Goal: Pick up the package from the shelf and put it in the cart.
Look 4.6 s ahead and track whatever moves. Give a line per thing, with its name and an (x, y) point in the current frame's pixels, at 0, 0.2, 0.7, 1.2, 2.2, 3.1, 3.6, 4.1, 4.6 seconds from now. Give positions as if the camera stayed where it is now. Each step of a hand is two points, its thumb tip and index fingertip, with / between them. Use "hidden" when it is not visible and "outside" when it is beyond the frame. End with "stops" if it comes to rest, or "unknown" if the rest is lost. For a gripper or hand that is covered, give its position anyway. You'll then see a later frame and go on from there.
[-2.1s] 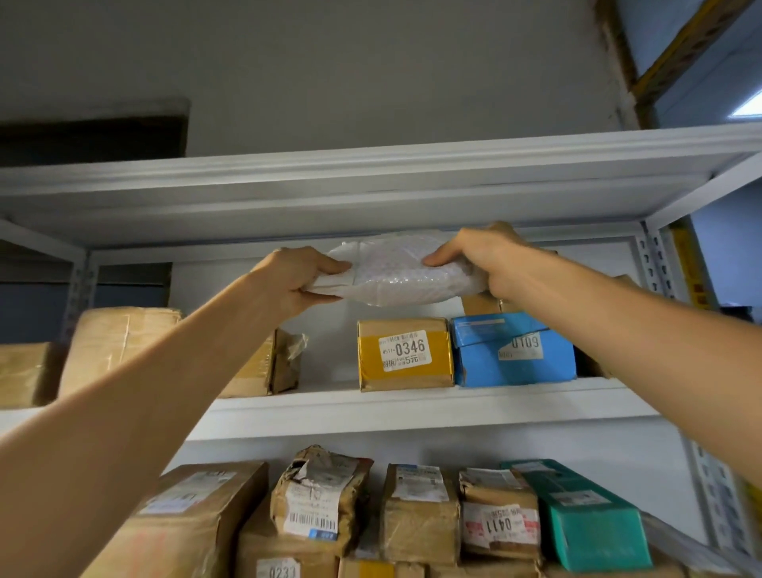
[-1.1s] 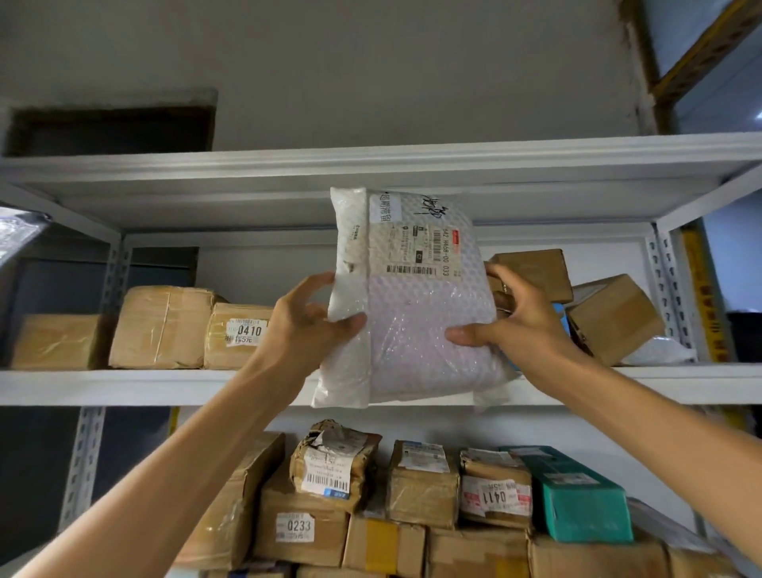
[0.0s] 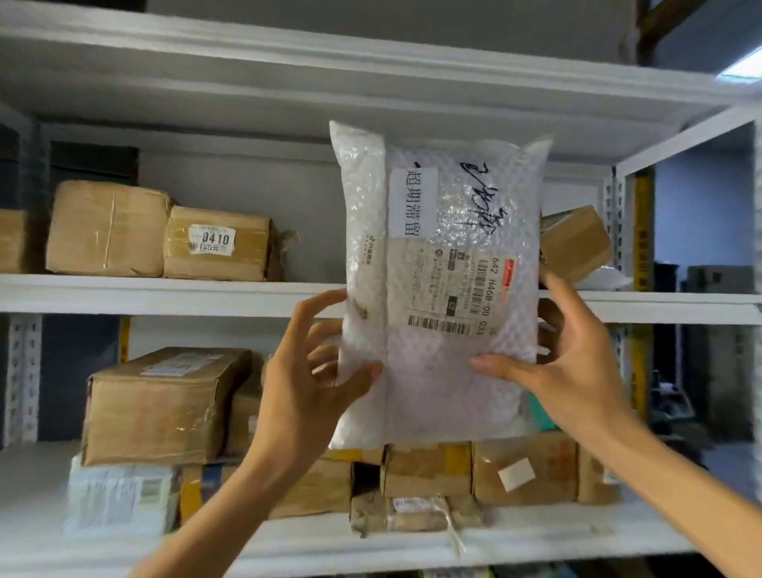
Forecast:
white bubble mailer: (437, 288) (493, 292) outside hidden hidden hidden hidden hidden hidden
left hand: (383, 372)/(350, 296) (424, 383)/(393, 306) outside unknown
right hand: (469, 366)/(508, 262) (523, 385)/(571, 274) outside unknown

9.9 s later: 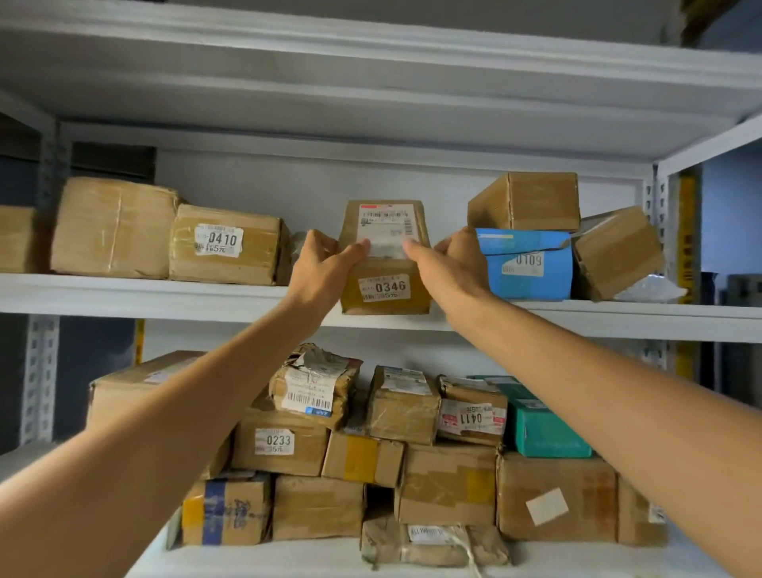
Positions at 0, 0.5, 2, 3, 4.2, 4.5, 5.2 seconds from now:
yellow-taped cardboard box labeled 0346: (385, 257) (402, 251) (376, 241) (326, 254) (332, 247) stops
small brown box with large white label: (526, 201) (526, 201) (526, 201) (526, 201) (526, 201) (526, 201) (497, 193)
left hand: (368, 238)/(344, 246) (383, 306)/(367, 249) (313, 211)/(348, 231) (306, 276)/(294, 246) (468, 253)/(455, 227) (505, 191)/(477, 200) (491, 181)/(475, 173)
right hand: (406, 238)/(436, 240) (414, 303)/(444, 239) (437, 223)/(431, 221) (349, 267)/(362, 249) (551, 245)/(565, 243) (583, 203)/(592, 191) (539, 177)/(542, 179)

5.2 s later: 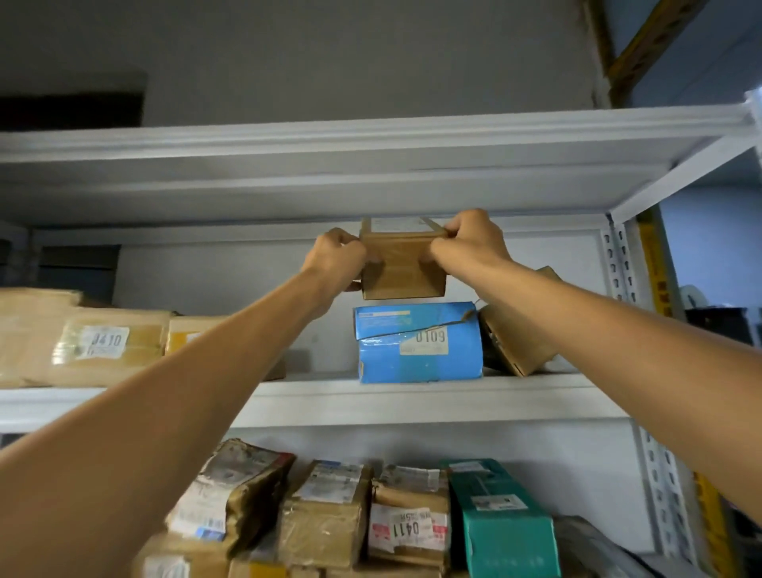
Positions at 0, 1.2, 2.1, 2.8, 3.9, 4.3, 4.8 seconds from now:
small brown box with large white label: (404, 265) (430, 217) hidden hidden hidden hidden hidden
left hand: (376, 257)/(367, 249) (401, 289)/(373, 231) unknown
right hand: (429, 248)/(435, 249) (444, 287)/(468, 194) unknown

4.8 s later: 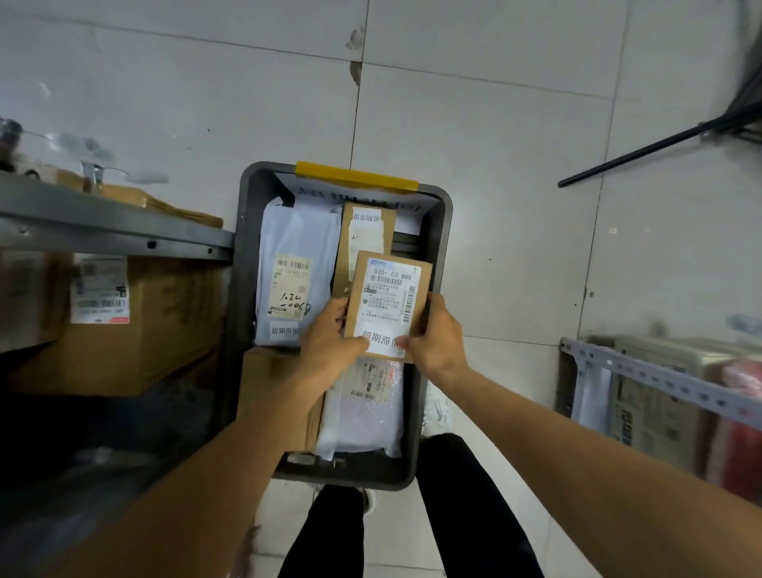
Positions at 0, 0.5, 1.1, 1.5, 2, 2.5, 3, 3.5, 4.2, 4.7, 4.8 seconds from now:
small brown box with large white label: (388, 305) (404, 251) (406, 237) (407, 250) (407, 250) (407, 250) (407, 250) hidden hidden hidden hidden
left hand: (366, 343)/(357, 303) (387, 293)/(379, 247) (378, 264)/(359, 221) (370, 239)/(372, 222) unknown
right hand: (403, 343)/(416, 306) (414, 280)/(430, 250) (404, 259)/(421, 232) (428, 244)/(432, 230) unknown

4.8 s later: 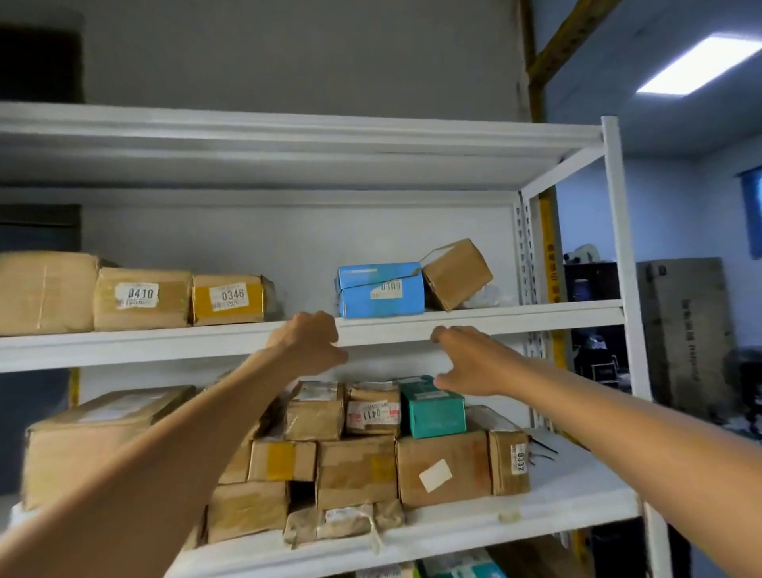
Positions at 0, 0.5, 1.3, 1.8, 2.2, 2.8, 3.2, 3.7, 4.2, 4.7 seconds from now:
blue box labeled 0109: (380, 290) (378, 291) (369, 280) (367, 280) (358, 284) (386, 273) (334, 243) (337, 214) (318, 295) (310, 294)
left hand: (344, 351)/(335, 335) (368, 296)/(352, 257) (355, 283)/(337, 285) (343, 305)/(324, 293) (330, 328)/(306, 284) (367, 316)/(343, 271) (275, 229)/(296, 243) (311, 208)/(309, 218) (297, 313)/(285, 290) (289, 310)/(265, 290)
right hand: (434, 375)/(429, 339) (400, 295)/(413, 271) (389, 271)/(414, 274) (389, 319)/(396, 285) (394, 324)/(406, 288) (427, 290)/(421, 274) (382, 221)/(375, 222) (380, 190)/(376, 209) (358, 301)/(355, 283) (346, 295)/(346, 292)

